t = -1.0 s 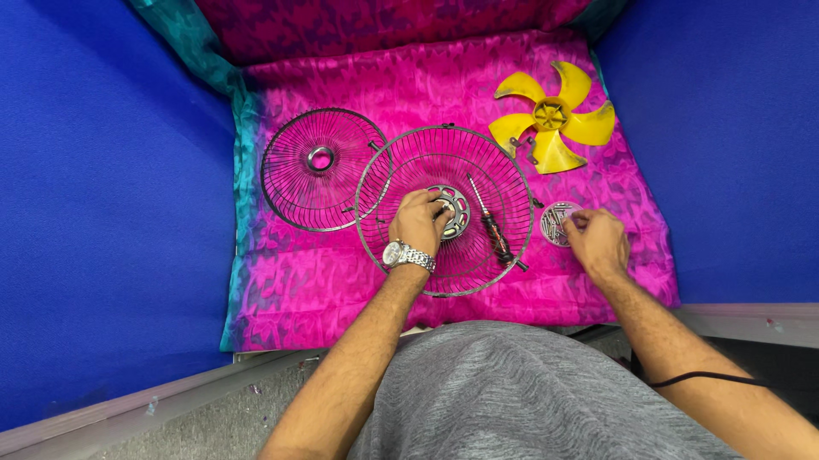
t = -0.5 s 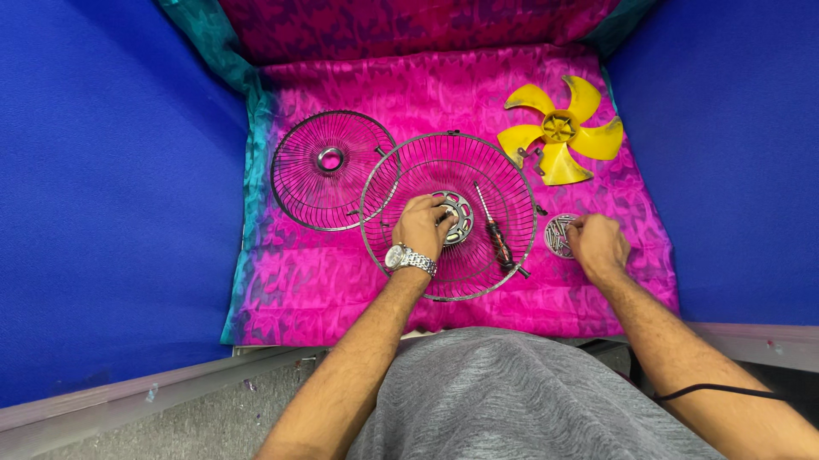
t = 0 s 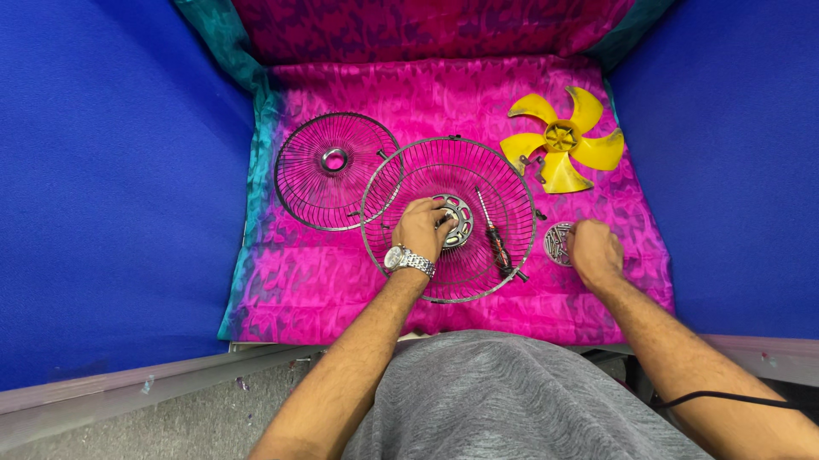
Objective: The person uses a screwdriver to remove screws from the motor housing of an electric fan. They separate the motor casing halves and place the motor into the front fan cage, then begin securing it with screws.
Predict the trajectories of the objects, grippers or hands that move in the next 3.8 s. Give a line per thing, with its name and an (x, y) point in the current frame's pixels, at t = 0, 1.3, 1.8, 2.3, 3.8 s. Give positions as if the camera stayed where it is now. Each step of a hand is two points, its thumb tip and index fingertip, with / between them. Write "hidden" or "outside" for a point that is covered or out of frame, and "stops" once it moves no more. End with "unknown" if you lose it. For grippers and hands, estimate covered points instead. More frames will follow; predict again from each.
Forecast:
right hand: (570, 235)/(576, 234) (460, 217)/(460, 206) (461, 211)/(459, 204) (459, 213)/(458, 202) (459, 208)/(464, 199)

